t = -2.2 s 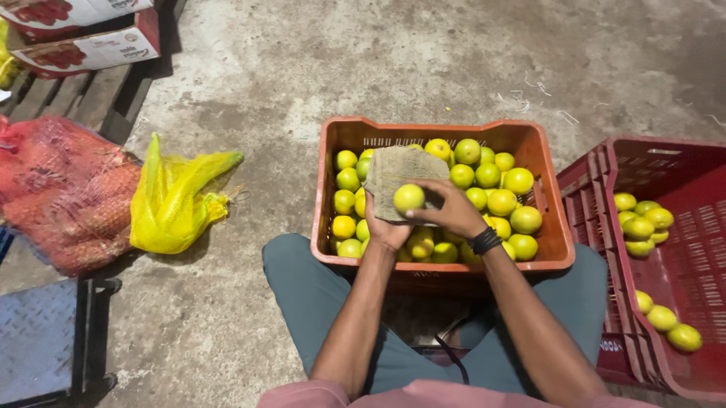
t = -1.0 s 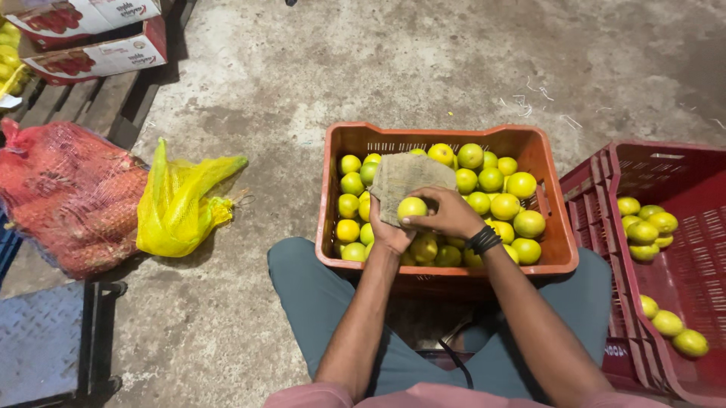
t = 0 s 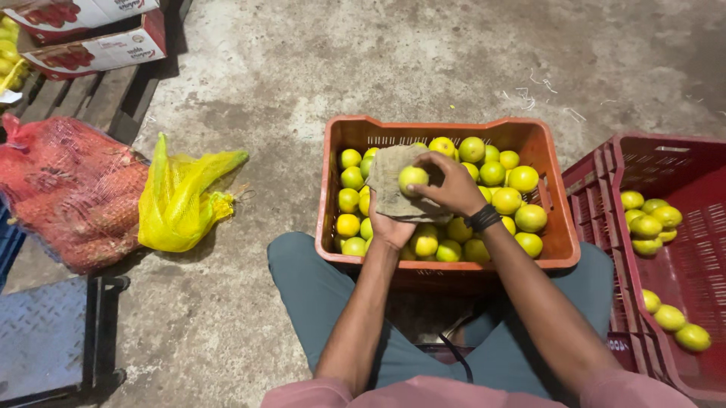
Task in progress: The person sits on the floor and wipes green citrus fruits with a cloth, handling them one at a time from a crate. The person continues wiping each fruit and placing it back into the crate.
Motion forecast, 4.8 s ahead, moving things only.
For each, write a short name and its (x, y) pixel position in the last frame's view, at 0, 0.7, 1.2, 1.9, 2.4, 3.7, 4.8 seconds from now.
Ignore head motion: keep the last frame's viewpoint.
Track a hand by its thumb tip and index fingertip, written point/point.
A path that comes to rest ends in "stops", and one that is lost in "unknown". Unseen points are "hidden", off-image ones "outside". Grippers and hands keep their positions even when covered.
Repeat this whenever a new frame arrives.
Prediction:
yellow-green citrus fruit: (413, 180) (417, 200) (413, 190) (416, 175) (414, 172) (411, 191) (424, 173)
right hand: (409, 189)/(415, 163) (417, 214)/(406, 187) (406, 204)/(407, 174) (414, 192)/(411, 160) (418, 191)/(414, 155) (411, 209)/(414, 173) (421, 191)/(424, 156)

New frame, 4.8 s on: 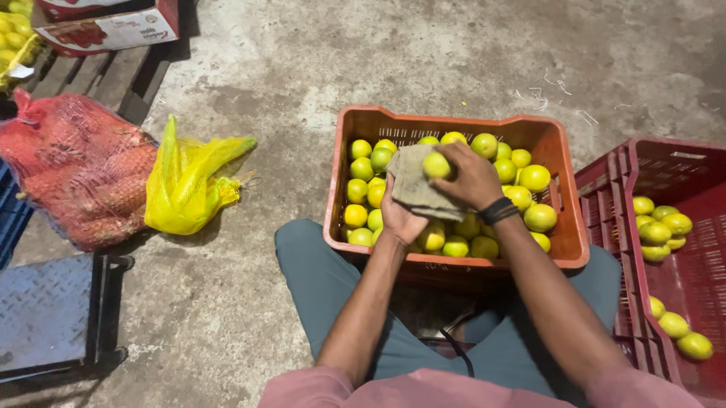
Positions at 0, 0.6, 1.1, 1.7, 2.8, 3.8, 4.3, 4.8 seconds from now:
yellow-green citrus fruit: (438, 165) (438, 181) (434, 196) (432, 196) (438, 184) (435, 198) (432, 204) (435, 188)
right hand: (433, 183)/(438, 148) (432, 190)/(442, 160) (428, 205)/(422, 179) (429, 213)/(427, 182) (433, 205)/(431, 172) (431, 208)/(434, 182) (427, 209)/(423, 175) (425, 203)/(422, 170)

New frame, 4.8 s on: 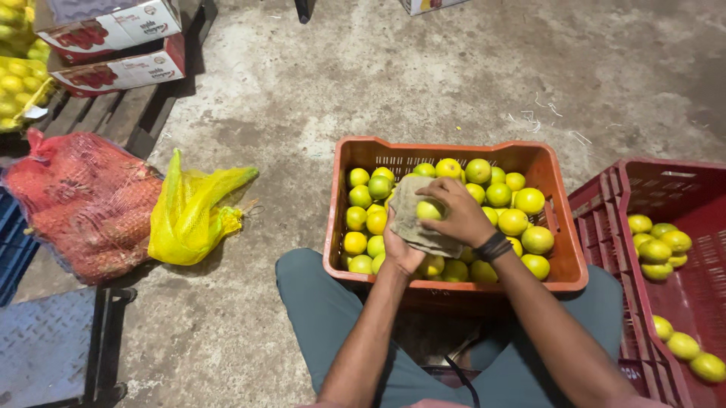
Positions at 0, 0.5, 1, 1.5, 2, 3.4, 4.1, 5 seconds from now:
grey-beige folded cloth: (423, 213) (425, 216) (427, 217) (427, 210) (398, 203) (415, 209) stops
yellow-green citrus fruit: (431, 211) (430, 217) (438, 216) (474, 211) (705, 249) (693, 312) stops
green citrus fruit: hidden hidden hidden hidden (447, 194) (432, 209) (433, 199) (431, 201)
left hand: (388, 206)/(414, 191) (393, 204)/(418, 193) (399, 204)/(423, 194) (389, 203)/(415, 190) (364, 212)/(378, 190) (379, 208)/(409, 192) stops
right hand: (422, 225)/(418, 194) (433, 235)/(413, 206) (424, 227)/(440, 196) (471, 227)/(472, 194) (704, 238)/(698, 240) (427, 231)/(436, 198) (428, 216)/(440, 186) (427, 219)/(435, 187)

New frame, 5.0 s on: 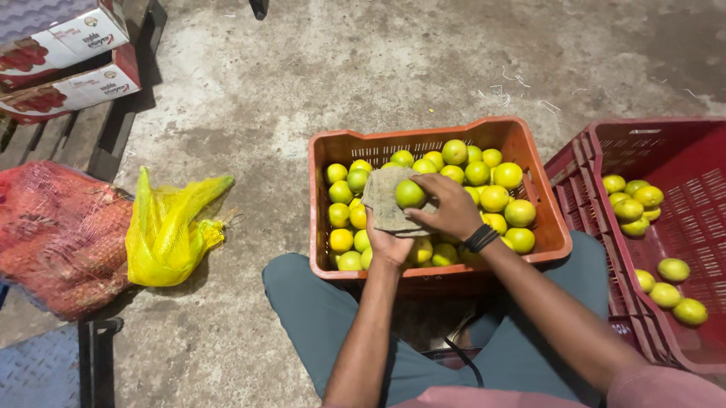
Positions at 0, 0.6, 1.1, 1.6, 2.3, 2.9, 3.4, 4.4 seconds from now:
green citrus fruit: (411, 194) (408, 201) (406, 217) (403, 213) (402, 191) (411, 196) (403, 194) (411, 224)
left hand: (366, 204)/(392, 185) (368, 203)/(390, 186) (370, 201)/(393, 187) (368, 206)/(390, 188) (366, 205)/(385, 185) (372, 203)/(394, 185) (374, 200)/(394, 183) (383, 206)/(401, 193)
right hand: (409, 211)/(414, 179) (400, 219)/(407, 181) (412, 230)/(399, 201) (405, 228)/(397, 195) (402, 208)/(407, 172) (413, 218)/(406, 176) (405, 196)/(414, 173) (407, 228)/(402, 207)

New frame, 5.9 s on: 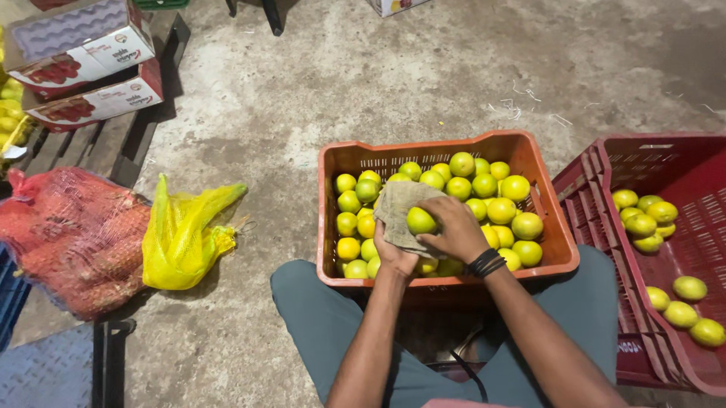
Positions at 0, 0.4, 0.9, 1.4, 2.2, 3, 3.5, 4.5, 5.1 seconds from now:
green citrus fruit: (422, 220) (414, 222) (415, 212) (410, 217) (398, 226) (406, 217) (408, 210) (421, 215) (422, 220)
right hand: (420, 238)/(418, 205) (405, 236)/(411, 208) (410, 228)/(414, 193) (404, 234)/(411, 200) (399, 233)/(400, 210) (402, 232)/(407, 200) (407, 228)/(409, 191) (419, 205)/(429, 203) (413, 212)/(421, 198)

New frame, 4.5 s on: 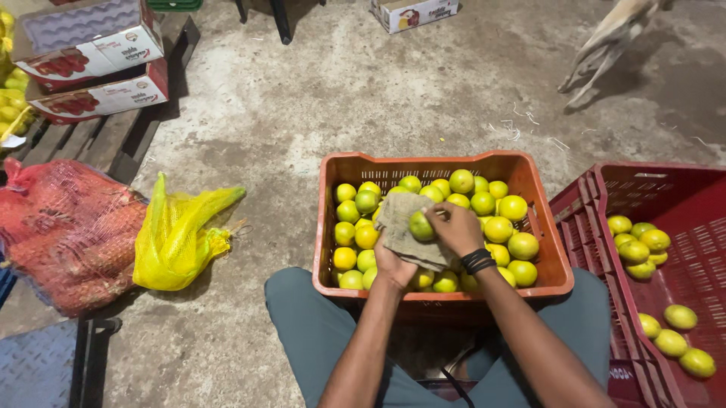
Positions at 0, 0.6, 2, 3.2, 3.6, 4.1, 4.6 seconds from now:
right hand: (421, 215)/(432, 214) (415, 222)/(423, 209) (418, 238)/(421, 204) (424, 233)/(427, 204) (422, 251)/(426, 220) (415, 243)/(418, 214) (415, 243)/(417, 210)

